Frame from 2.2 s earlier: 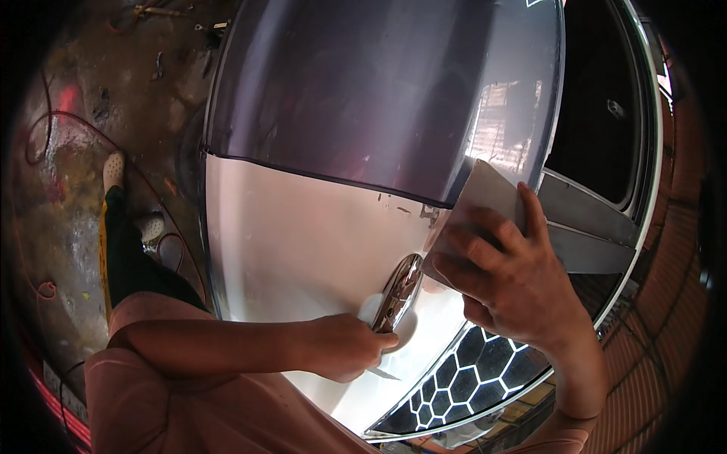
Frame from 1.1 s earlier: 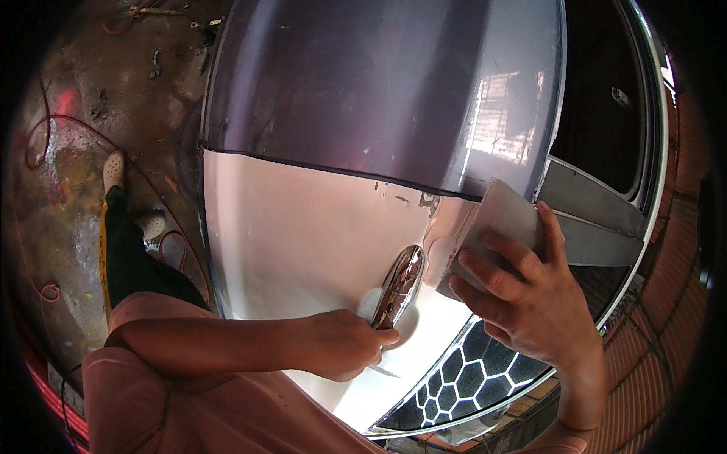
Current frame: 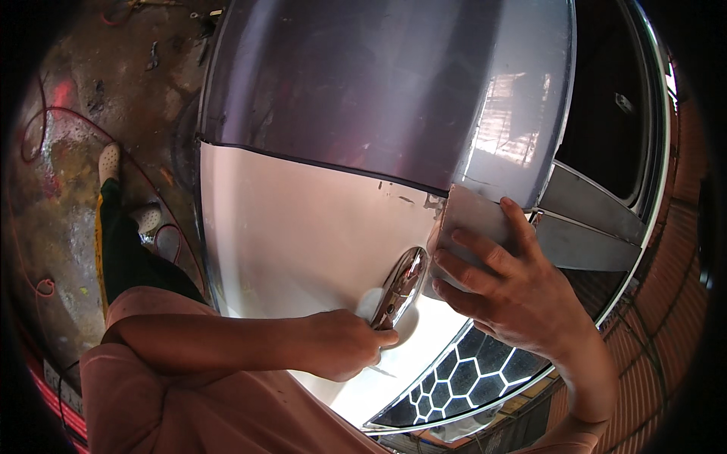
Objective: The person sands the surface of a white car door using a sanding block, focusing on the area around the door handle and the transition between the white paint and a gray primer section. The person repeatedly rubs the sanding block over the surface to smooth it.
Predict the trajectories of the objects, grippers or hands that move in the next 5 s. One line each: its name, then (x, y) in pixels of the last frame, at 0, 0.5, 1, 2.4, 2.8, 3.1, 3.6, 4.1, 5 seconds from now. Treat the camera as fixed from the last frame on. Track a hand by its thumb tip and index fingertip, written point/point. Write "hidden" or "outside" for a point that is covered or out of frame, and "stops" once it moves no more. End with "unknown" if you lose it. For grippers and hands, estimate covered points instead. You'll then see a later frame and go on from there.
light gray metal putty spreader: (471, 242) (479, 245) (498, 257) (502, 236) (472, 226) (487, 247) (518, 275) (405, 422) hidden
dark metal spreader with pink filler: (381, 371) (380, 371) (379, 370) hidden hidden hidden (375, 372) (288, 310) hidden
left hand: (359, 360)/(349, 358) (360, 364)/(351, 359) (359, 361)/(349, 357) (363, 362)/(354, 356) (362, 365)/(351, 359) (363, 364)/(352, 358) (359, 367)/(359, 356) (275, 326)/(275, 294) unknown
right hand: (467, 305)/(450, 290) (478, 306)/(462, 289) (499, 323)/(480, 298) (497, 305)/(484, 280) (459, 291)/(450, 278) (480, 307)/(468, 291) (504, 339)/(493, 311) (433, 450)/(414, 420) unknown

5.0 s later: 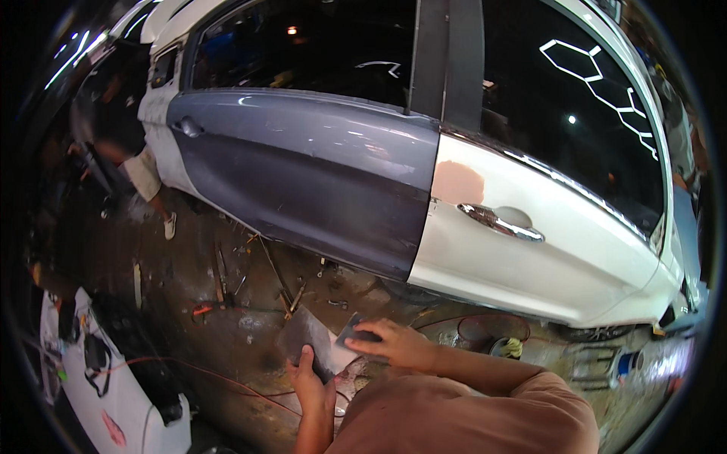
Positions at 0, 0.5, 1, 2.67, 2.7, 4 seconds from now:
light gray metal putty spreader: (353, 334) (379, 279) (425, 265) (420, 236) (416, 238) (398, 224)
dark metal spreader with pink filler: (315, 343) (322, 319) (333, 247) (329, 253) (329, 251) (320, 223)
left hand: (303, 345)/(296, 334) (309, 311)/(316, 302) (321, 240)/(330, 229) (320, 247)/(333, 245) (322, 246)/(334, 244) (311, 218)/(323, 213)
right hand: (381, 355)/(345, 346) (387, 263)/(381, 255) (434, 262)/(441, 253) (430, 239)/(436, 235) (426, 244)/(432, 241) (405, 219)/(417, 220)

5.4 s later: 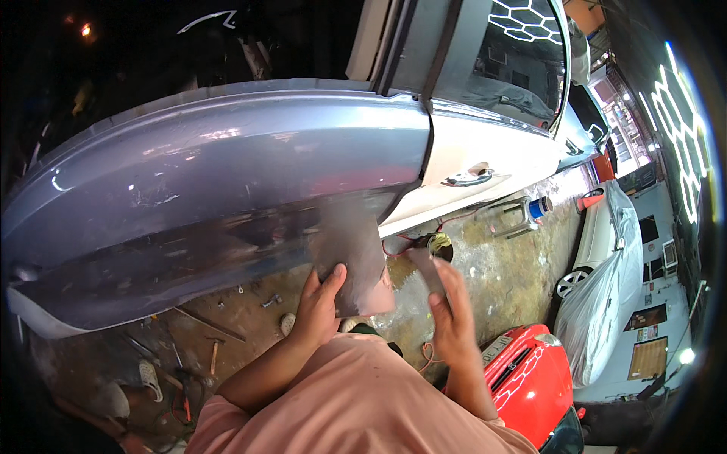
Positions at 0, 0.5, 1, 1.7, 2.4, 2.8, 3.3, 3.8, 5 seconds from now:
light gray metal putty spreader: (427, 274) (457, 293) (450, 317) (488, 295) (450, 282) (427, 218) (420, 202) (413, 202) (409, 203)
dark metal spreader with pink filler: (352, 270) (400, 287) (431, 280) (450, 297) (387, 305) (339, 342) (302, 373) (307, 369) (315, 369)
left hand: (341, 267)/(344, 250) (396, 286)/(390, 268) (430, 293)/(417, 276) (454, 311)/(438, 294) (383, 305)/(373, 282) (332, 337)/(334, 333) (298, 370)/(298, 369) (304, 364)/(306, 364) (312, 364)/(312, 363)
right hand: (430, 298)/(431, 265) (455, 318)/(450, 299) (451, 340)/(444, 330) (479, 315)/(483, 303) (479, 273)/(456, 262) (408, 239)/(427, 215) (401, 218)/(421, 196) (392, 221)/(409, 199) (383, 223)/(407, 201)

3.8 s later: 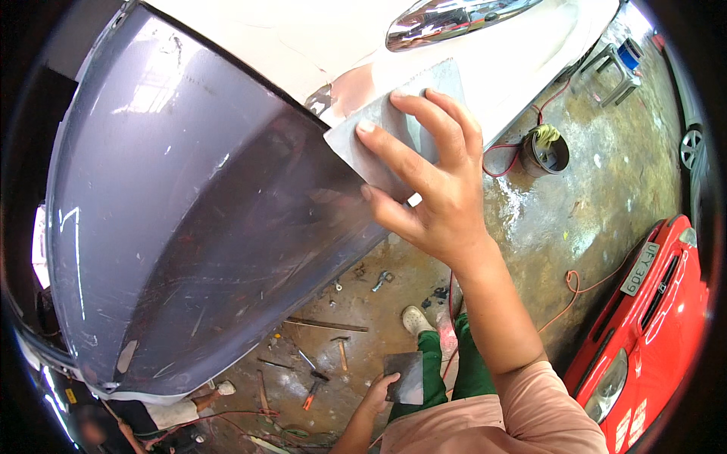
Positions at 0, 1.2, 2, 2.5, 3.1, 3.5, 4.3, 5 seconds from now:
light gray metal putty spreader: (395, 131) (375, 142) (385, 140) (399, 128) (400, 143) (493, 308) (548, 365) (462, 184)
dark metal spreader with pink filler: (403, 378) (412, 378) (413, 376) (418, 377) (419, 379) (396, 348) (339, 449) (359, 359)
left hand: (397, 375)/(403, 371) (405, 374)/(410, 369) (406, 374)/(411, 370) (410, 374)/(416, 369) (413, 375)/(418, 371) (384, 357)/(383, 334) outside/(314, 443) (355, 379)/(327, 360)
right hand: (381, 191)/(366, 137) (348, 213)/(340, 155) (361, 200)/(352, 147) (378, 187)/(363, 141) (385, 200)/(368, 156) (491, 366)/(492, 292) (525, 414)/(539, 359) (432, 261)/(451, 173)

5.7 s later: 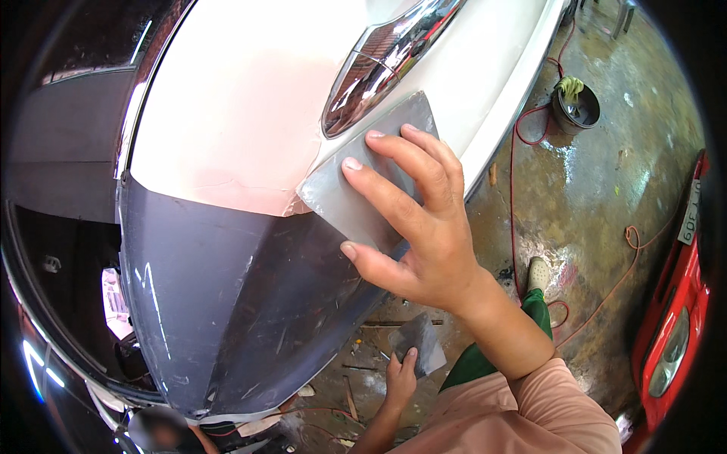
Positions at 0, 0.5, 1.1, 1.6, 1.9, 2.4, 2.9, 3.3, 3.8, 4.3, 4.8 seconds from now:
light gray metal putty spreader: (369, 176) (385, 174) (409, 166) (413, 156) (407, 146) (411, 159) (372, 170) (356, 175) (391, 169) (509, 276) (655, 378)
dark metal spreader with pink filler: (418, 346) (425, 346) (434, 345) (441, 344) (445, 344) (449, 344) (445, 344) (443, 346) (443, 342) (449, 345) (495, 378)
left hand: (413, 349)/(411, 347) (420, 350)/(419, 348) (429, 348)/(428, 348) (437, 348)/(435, 346) (441, 348)/(438, 345) (445, 348)/(441, 343) (443, 347)/(439, 341) (439, 347)/(436, 341) (440, 346)/(437, 342) (442, 349)/(449, 339) (467, 390)/(478, 348)
right hand: (359, 246)/(350, 173) (382, 240)/(362, 182) (406, 232)/(381, 187) (413, 221)/(388, 184) (406, 217)/(381, 183) (414, 228)/(386, 204) (359, 250)/(337, 195) (340, 249)/(325, 190) (400, 237)/(364, 212) (522, 342)/(515, 262) (628, 403)/(663, 383)

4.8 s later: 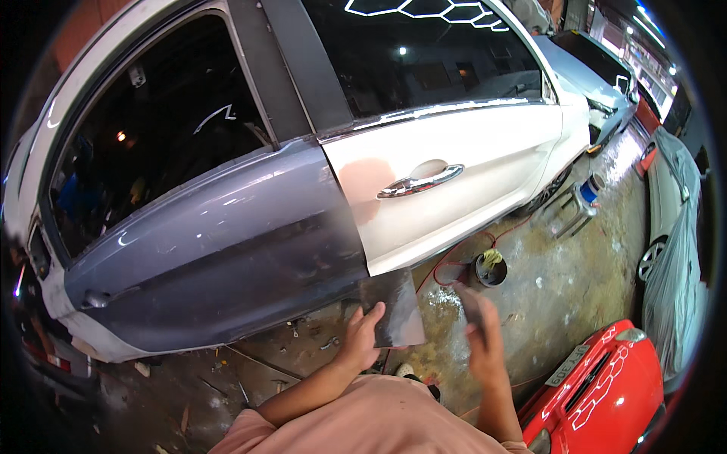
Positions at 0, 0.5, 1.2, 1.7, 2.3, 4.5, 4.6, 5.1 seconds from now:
light gray metal putty spreader: (469, 306) (458, 319) (434, 304) (366, 211) (337, 181) (447, 254) (456, 227) (457, 145)
dark metal spreader with pink filler: (392, 310) (384, 311) (330, 304) (316, 298) (314, 312) (329, 273) (343, 270) (397, 306)
left hand: (382, 303)/(386, 298) (371, 310)/(374, 296) (320, 306)/(320, 290) (311, 302)/(315, 289) (307, 314)/(315, 301) (317, 276)/(314, 261) (335, 273)/(329, 260) (389, 309)/(386, 306)
right hand: (461, 332)/(472, 301) (457, 339)/(449, 320) (442, 307)/(441, 292) (377, 220)/(379, 205) (355, 192)/(354, 186) (459, 254)/(441, 245) (471, 216)/(451, 211) (458, 171)/(445, 162)

